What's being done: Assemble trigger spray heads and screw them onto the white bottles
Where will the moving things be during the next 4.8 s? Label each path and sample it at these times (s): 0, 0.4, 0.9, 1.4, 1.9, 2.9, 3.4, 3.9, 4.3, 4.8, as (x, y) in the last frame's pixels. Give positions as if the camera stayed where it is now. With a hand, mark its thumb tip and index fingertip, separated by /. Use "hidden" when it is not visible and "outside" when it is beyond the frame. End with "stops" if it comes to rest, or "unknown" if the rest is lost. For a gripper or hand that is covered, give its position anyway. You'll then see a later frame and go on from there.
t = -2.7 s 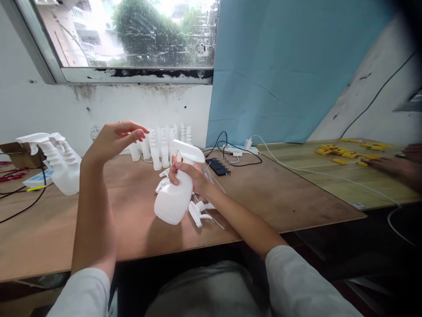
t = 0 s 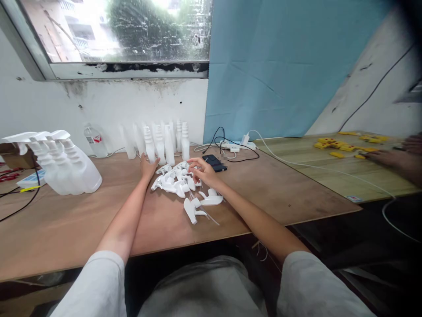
white trigger spray head: hidden (183, 172) (182, 171) (170, 161) (170, 163) (181, 168) (180, 168) (180, 166) (179, 168) (178, 170)
left hand: (159, 158)/(145, 152) (152, 162)/(143, 157) (161, 161)/(158, 155) (171, 161)/(167, 156) (171, 162)/(169, 157) (182, 170)/(183, 166) (187, 168)/(184, 161) (187, 167)/(183, 159) (179, 161)/(184, 163) (182, 164)/(181, 170)
right hand: (191, 168)/(189, 162) (190, 179)/(188, 181) (187, 170)/(188, 167) (185, 187)/(185, 184) (189, 168)/(189, 170) (188, 171)/(186, 171) (188, 170)/(188, 172) (188, 168)/(191, 172) (188, 172)/(181, 167) (183, 176)/(179, 172)

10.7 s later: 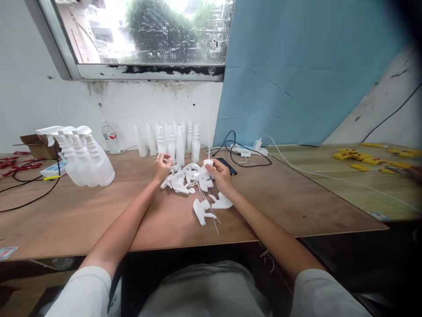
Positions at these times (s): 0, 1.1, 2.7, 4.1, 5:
white plastic bottle: hidden (156, 155) (154, 159) (184, 185) (193, 192)
white trigger spray head: (209, 166) (219, 170) (222, 169) (185, 146) (189, 146)
thin white dip tube: (209, 144) (193, 152) (194, 158) hidden hidden
right hand: (205, 166)/(204, 164) (213, 162)/(217, 164) (221, 160)/(228, 166) (188, 153)/(173, 151) (186, 166)/(196, 138)

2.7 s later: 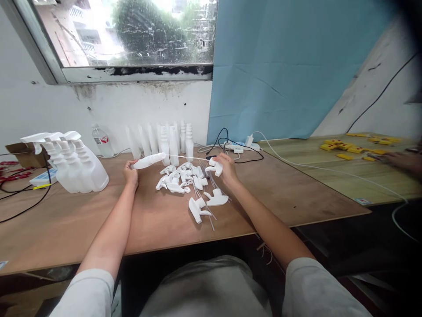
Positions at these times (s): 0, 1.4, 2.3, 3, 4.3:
white plastic bottle: (148, 161) (177, 185) (185, 191) (181, 185) (179, 187)
white trigger spray head: (215, 166) (175, 147) (179, 146) (175, 143) (177, 147)
left hand: (139, 169)/(139, 163) (176, 200)/(171, 187) (171, 149)/(168, 141) (174, 147)/(181, 138) (182, 148)/(189, 145)
right hand: (214, 158)/(220, 164) (178, 153)/(164, 151) (176, 166)/(185, 138) (177, 162)/(179, 155) (176, 161)/(181, 155)

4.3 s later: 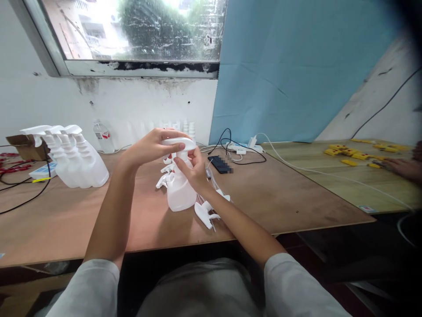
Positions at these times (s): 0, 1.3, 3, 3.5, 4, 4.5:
white plastic bottle: (181, 187) (182, 188) (178, 187) (180, 185) (157, 188) (106, 164)
white trigger spray head: (180, 145) (181, 146) (174, 144) (179, 143) (144, 148) (86, 131)
left hand: (186, 146)/(192, 144) (187, 149)/(195, 145) (133, 153)/(131, 152) (178, 203)/(173, 168) (153, 198)/(153, 186) (111, 173)/(97, 166)
right hand: (179, 159)/(184, 154) (183, 160)/(183, 157) (170, 156)/(167, 158) (173, 159)/(170, 152) (164, 173)/(162, 150) (212, 184)/(210, 182)

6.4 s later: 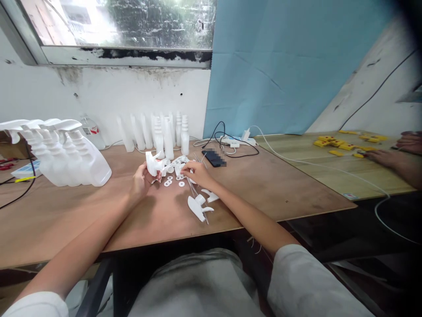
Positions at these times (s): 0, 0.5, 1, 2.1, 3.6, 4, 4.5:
white trigger spray head: (154, 165) (165, 175) (166, 175) (168, 177) (166, 182) (167, 180) (166, 177)
small white washer: (182, 171) (173, 173) (173, 175) hidden hidden hidden hidden
left hand: (149, 161)/(161, 164) (162, 167)/(169, 177) (165, 170)/(172, 179) (169, 174)/(172, 183) (168, 175)/(170, 185) (170, 177)/(173, 185) (171, 178)/(172, 182)
right hand: (181, 172)/(181, 173) (177, 176)/(175, 176) (176, 179)/(172, 179) (176, 180)/(179, 184) (173, 180)/(172, 179) (176, 181)/(177, 184) (176, 179)/(177, 181)

